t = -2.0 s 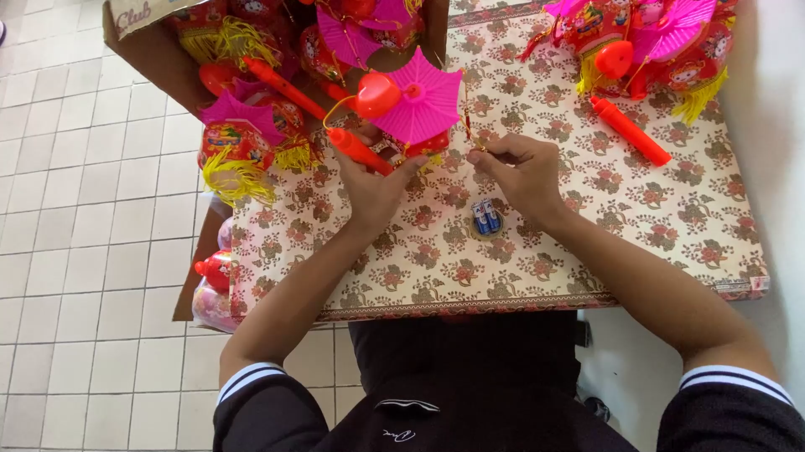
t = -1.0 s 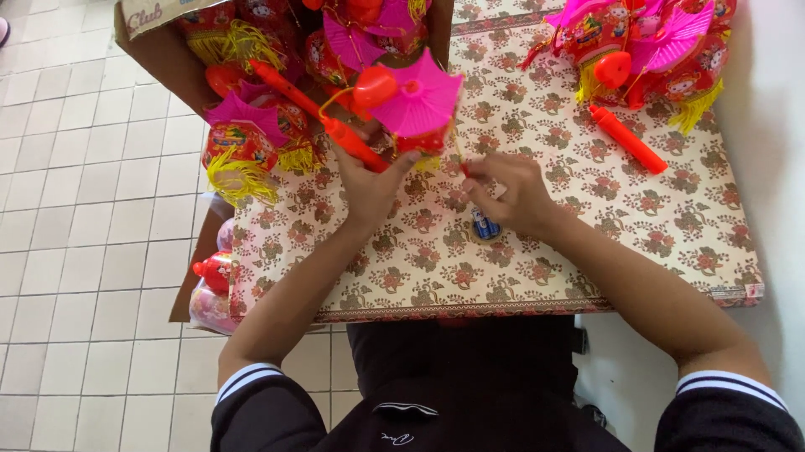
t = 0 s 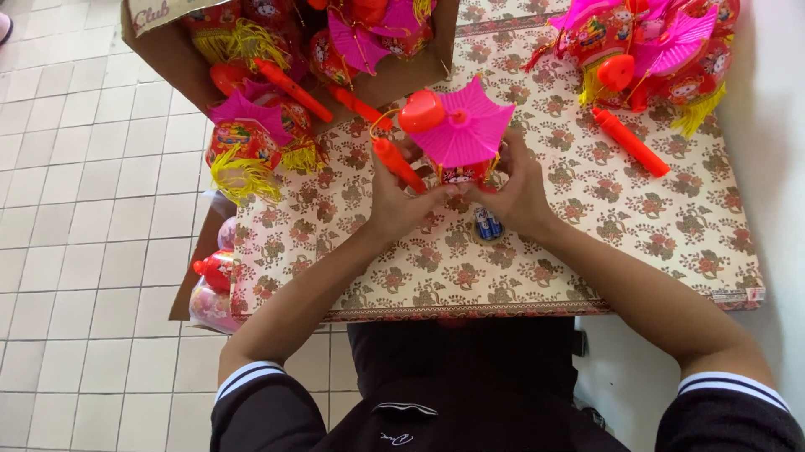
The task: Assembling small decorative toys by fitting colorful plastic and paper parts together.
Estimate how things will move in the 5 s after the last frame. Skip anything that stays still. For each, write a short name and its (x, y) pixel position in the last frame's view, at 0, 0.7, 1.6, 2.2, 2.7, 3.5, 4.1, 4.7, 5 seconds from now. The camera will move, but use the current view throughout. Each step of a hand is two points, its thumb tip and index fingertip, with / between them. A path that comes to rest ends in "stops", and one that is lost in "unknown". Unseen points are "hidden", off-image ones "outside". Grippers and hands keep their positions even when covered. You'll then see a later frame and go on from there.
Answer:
red toy lantern with pink roof: (463, 138) (448, 132) (427, 118) (437, 121) (458, 131) (440, 129) (447, 133) (428, 121) (428, 120)
left hand: (457, 190)/(410, 157) (449, 179)/(399, 156) (420, 161)/(374, 147) (425, 165)/(379, 149) (426, 171)/(401, 160) (430, 174)/(387, 157) (450, 182)/(399, 162) (428, 171)/(379, 157) (432, 172)/(384, 157)
right hand: (449, 191)/(481, 135) (470, 166)/(479, 159) (468, 175)/(471, 181) (465, 174)/(473, 160) (462, 179)/(498, 131) (475, 170)/(503, 136) (464, 181)/(472, 180) (463, 183)/(461, 191) (464, 180)/(466, 161)

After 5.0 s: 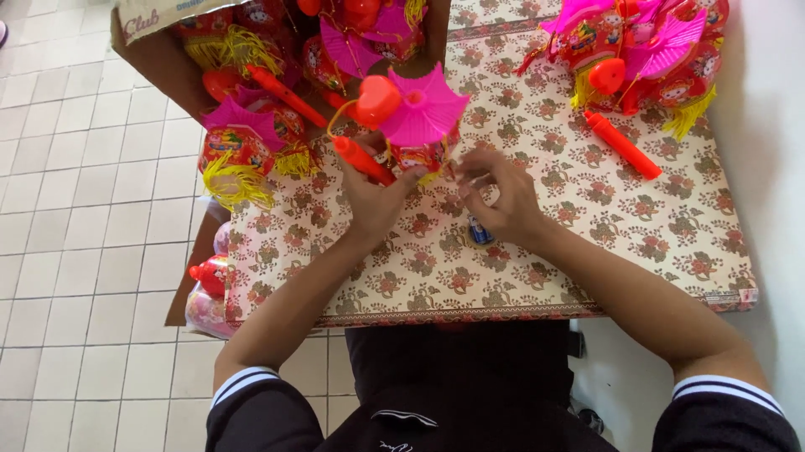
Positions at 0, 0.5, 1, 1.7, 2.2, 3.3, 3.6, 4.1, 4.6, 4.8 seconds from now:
red toy lantern with pink roof: (421, 123) (456, 132) (435, 132) (410, 122) (445, 136) (445, 148) (422, 138) (425, 140) (414, 135) (388, 119)
left hand: (425, 176)/(377, 161) (445, 184)/(400, 164) (435, 180)/(388, 160) (419, 171)/(366, 147) (442, 191)/(401, 161) (440, 201)/(398, 142) (413, 190)/(370, 132) (417, 203)/(371, 139) (393, 180)/(364, 133) (370, 167)/(339, 121)
right hand: (458, 183)/(460, 164) (455, 182)/(490, 126) (460, 176)/(501, 138) (462, 178)/(468, 178) (455, 187)/(482, 126) (461, 194)/(481, 139) (460, 185)/(473, 172) (449, 199)/(457, 150) (458, 188)/(461, 188) (449, 203)/(449, 203)

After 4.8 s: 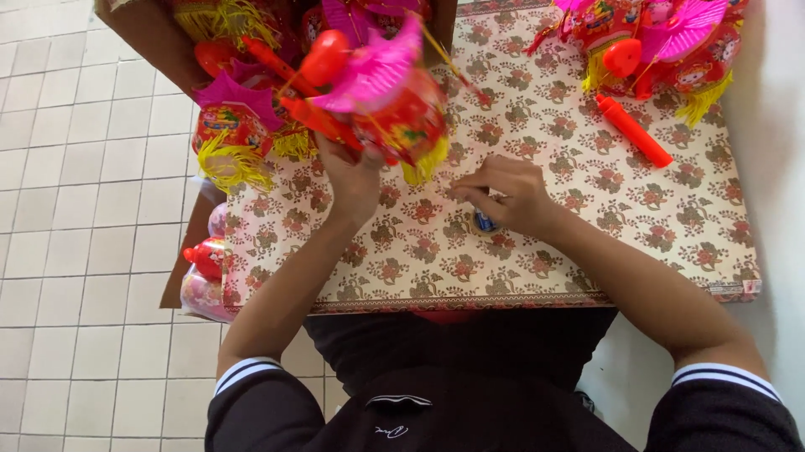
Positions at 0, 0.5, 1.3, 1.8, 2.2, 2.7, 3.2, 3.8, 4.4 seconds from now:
red toy lantern with pink roof: (395, 98) (434, 139) (428, 135) (356, 110) (431, 141) (412, 114) (424, 123) (464, 132) (492, 125)
left hand: (376, 150)/(343, 99) (425, 194)/(395, 128) (411, 189)/(386, 127) (376, 156)/(359, 110) (429, 195)/(398, 134) (392, 161)/(367, 114) (391, 164)/(389, 120) (452, 179)/(427, 131) (396, 135)/(418, 126)
right hand: (456, 189)/(456, 189) (465, 187)/(470, 183) (454, 186)/(474, 162) (462, 186)/(464, 194) (452, 207)/(460, 187) (456, 201)/(472, 204) (462, 186)/(470, 195) (472, 190)/(501, 120) (506, 149)/(509, 90)

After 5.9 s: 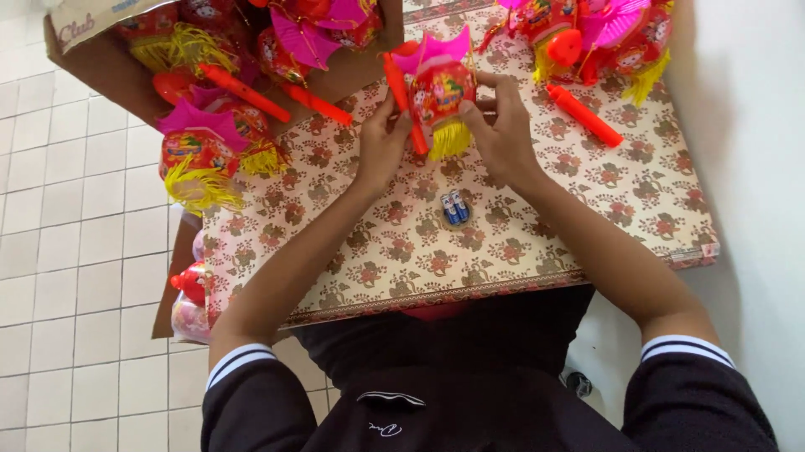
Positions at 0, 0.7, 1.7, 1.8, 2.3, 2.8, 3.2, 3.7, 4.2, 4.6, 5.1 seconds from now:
red toy lantern with pink roof: (439, 85) (521, 20) (459, 38) stops
red toy lantern with pink roof: (199, 151) (199, 151) (199, 151) (199, 151) (253, 151) (235, 160) (230, 163) (206, 158) (219, 157) stops
red toy lantern with pink roof: (248, 126) (248, 126) (248, 126) (248, 126) (272, 111) (302, 123) (349, 135) (388, 106) (436, 77) (427, 99) (438, 93)
orange-red plastic lantern handle: hidden hidden hidden hidden hidden hidden hidden (313, 202) (348, 150) (360, 166) (379, 179)
left hand: (412, 112)/(411, 86) (489, 47)/(441, 22) (380, 126)/(371, 128) (357, 128)/(340, 130) (302, 140)/(253, 101) (232, 134)/(218, 111) (226, 139)/(209, 121) (238, 135)/(171, 111) (376, 151)/(353, 132) (381, 170)/(369, 136) (388, 184)/(387, 160)
right hand: (465, 102)/(471, 83) (520, 51)/(537, 18) (415, 140)/(420, 126) (392, 147)/(400, 125) (293, 154)/(307, 101) (353, 143)/(338, 97) (397, 115)/(371, 88) (438, 95)/(408, 87) (482, 62)/(467, 53) (462, 84)/(455, 71) (438, 127)/(426, 110)

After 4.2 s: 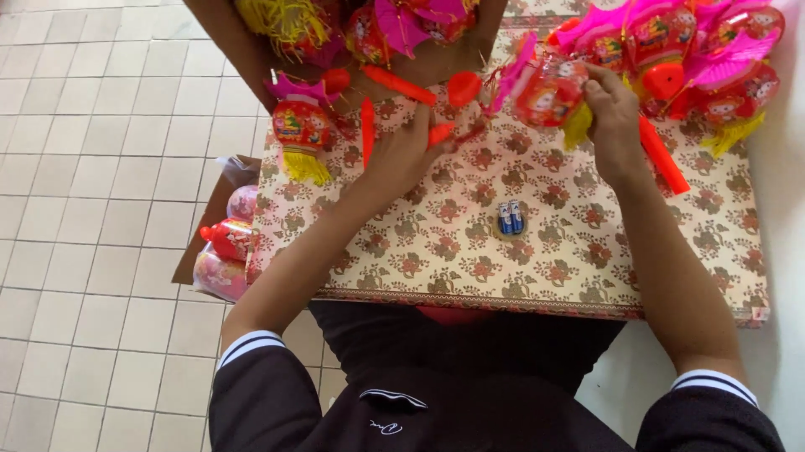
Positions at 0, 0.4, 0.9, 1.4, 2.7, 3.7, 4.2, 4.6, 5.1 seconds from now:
red toy lantern with pink roof: (541, 88) (523, 107) (541, 103) stops
orange-red plastic lantern handle: (425, 141) (432, 159) (448, 175) (454, 177) (460, 173) (459, 178) stops
left hand: (453, 148)/(435, 125) (453, 167)/(448, 132) (458, 182)/(461, 159) (468, 183)/(469, 163) (475, 178)/(471, 159) (469, 189)/(467, 164) (469, 181)/(467, 167) (469, 184)/(464, 175) (471, 184)/(470, 177)
right hand: (590, 83)/(573, 72) (562, 101)/(554, 86) (527, 138)/(521, 118) (473, 181)/(485, 161) (480, 176)/(492, 158) (481, 184)/(492, 166) (487, 180)/(499, 175) stops

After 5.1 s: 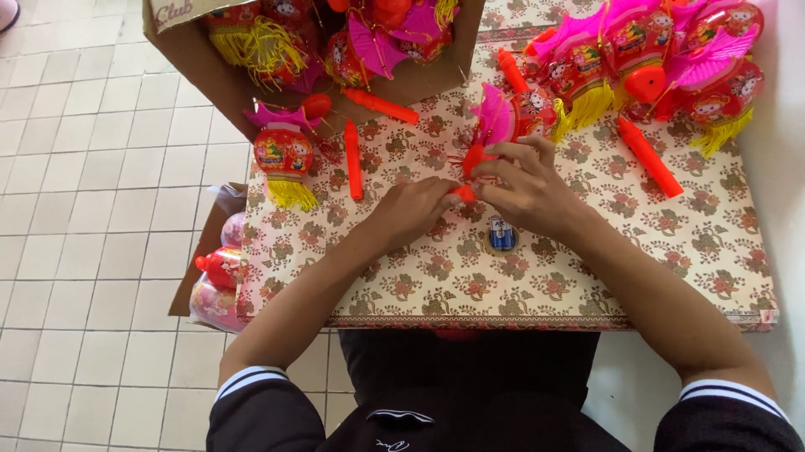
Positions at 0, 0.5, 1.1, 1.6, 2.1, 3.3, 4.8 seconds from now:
orange-red plastic lantern handle: (439, 196) (430, 184) (428, 183) (444, 198) (443, 200) (437, 204) (432, 197)
pair of blue batteries: (502, 234) (502, 234) (502, 234) (503, 236) (485, 195) (476, 196) hidden
left hand: (457, 199)/(456, 191) (447, 185)/(451, 185) (453, 194)/(448, 174) (464, 215)/(460, 193) (465, 207)/(473, 180) (461, 207)/(465, 190) (453, 197)/(448, 192)
right hand: (474, 189)/(485, 194) (470, 191)/(487, 184) (486, 200)/(488, 190) (489, 234)/(504, 224) (486, 190)/(489, 174) (486, 202)/(485, 197) (465, 200)/(464, 182)

